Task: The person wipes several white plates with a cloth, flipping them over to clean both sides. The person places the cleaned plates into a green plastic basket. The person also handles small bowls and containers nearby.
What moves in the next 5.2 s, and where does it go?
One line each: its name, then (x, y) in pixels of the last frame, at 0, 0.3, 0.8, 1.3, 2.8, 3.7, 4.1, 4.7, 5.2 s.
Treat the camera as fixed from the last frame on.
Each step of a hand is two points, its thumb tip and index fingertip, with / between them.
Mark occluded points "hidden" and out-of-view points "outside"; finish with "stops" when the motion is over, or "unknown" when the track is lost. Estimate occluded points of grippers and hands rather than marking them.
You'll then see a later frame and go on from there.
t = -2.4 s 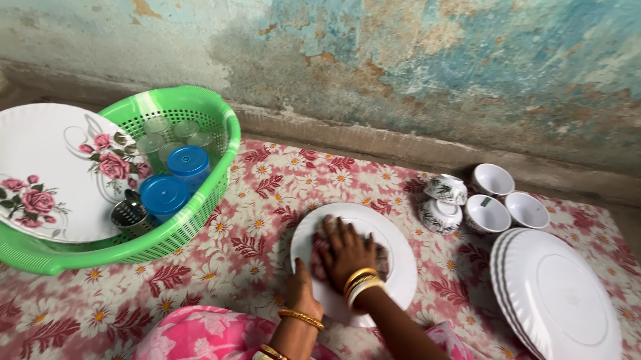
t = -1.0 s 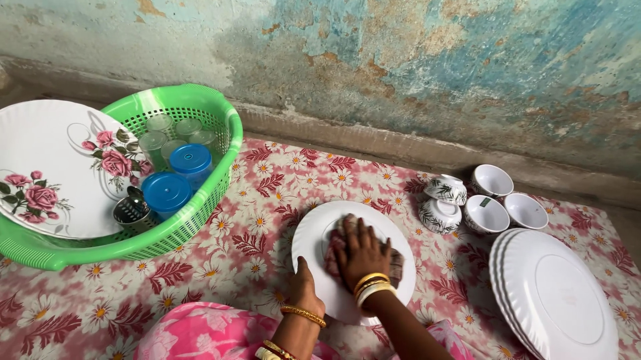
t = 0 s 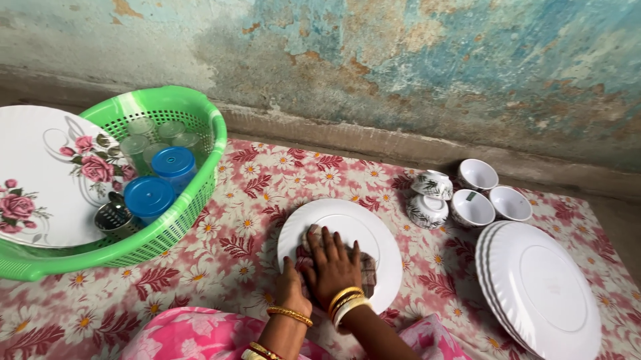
maroon checked cloth: (337, 264) (360, 252) (363, 280) (334, 263) (337, 247) (359, 279) (334, 261) (381, 256) (362, 275)
left hand: (285, 257)/(298, 263) (290, 258)/(289, 272) (290, 260)/(294, 274) (284, 256)/(297, 265) (292, 259)/(290, 268) (290, 262)/(294, 278) (287, 260)/(299, 268) (294, 259)/(298, 274) (292, 260)/(295, 275)
right hand: (304, 265)/(313, 231) (335, 241)/(346, 213) (334, 271)/(347, 239) (303, 265)/(310, 229) (308, 241)/(317, 212) (329, 271)/(344, 240) (303, 261)/(311, 228) (359, 245)/(373, 220) (333, 270)/(348, 238)

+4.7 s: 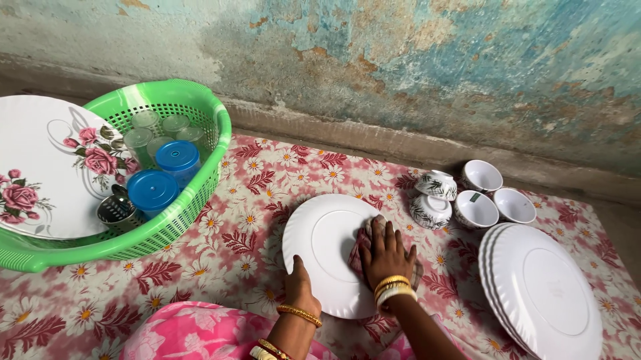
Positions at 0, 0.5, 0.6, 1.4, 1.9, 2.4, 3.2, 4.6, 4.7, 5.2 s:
maroon checked cloth: (385, 256) (366, 275) (356, 276) (376, 251) (371, 273) (347, 269) (380, 267) (381, 268) (378, 274) (340, 265)
left hand: (297, 257)/(300, 272) (295, 258)/(297, 273) (294, 258)/(300, 272) (297, 257)/(299, 275) (298, 258)/(297, 277) (297, 259)/(304, 263) (303, 258)/(300, 277) (306, 261)/(305, 276) (305, 261)/(305, 275) (299, 260)/(312, 260)
right hand: (363, 245)/(378, 220) (337, 269)/(352, 238) (326, 271)/(341, 237) (352, 242)/(365, 216) (344, 266)/(359, 237) (317, 270)/(326, 236) (355, 257)/(370, 230) (356, 258)/(372, 231) (350, 264)/(365, 235) (311, 268)/(314, 233)

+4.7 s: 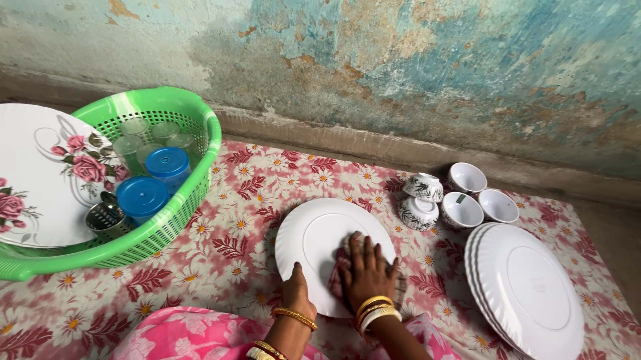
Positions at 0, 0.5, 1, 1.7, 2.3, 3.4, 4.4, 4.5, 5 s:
white plate with rose pattern: (337, 258) (334, 258) (335, 257) (337, 249) (336, 225) (362, 265) (333, 256) (335, 259) (336, 262)
maroon checked cloth: (368, 273) (331, 265) (368, 253) (380, 275) (387, 270) (436, 248) (325, 274) (344, 271) (359, 285)
left hand: (297, 263)/(297, 278) (291, 263)/(304, 263) (296, 262)/(298, 276) (282, 256)/(290, 260) (256, 232)/(279, 238) (288, 233)/(289, 238) (273, 237)/(284, 244) (275, 239)/(279, 250) (275, 241)/(275, 258)
right hand: (340, 264)/(355, 236) (302, 269)/(305, 235) (346, 247)/(359, 220) (364, 270)/(379, 244) (396, 260)/(400, 249) (438, 237)/(431, 230) (313, 288)/(308, 261) (328, 280)/(330, 254) (340, 298)/(339, 262)

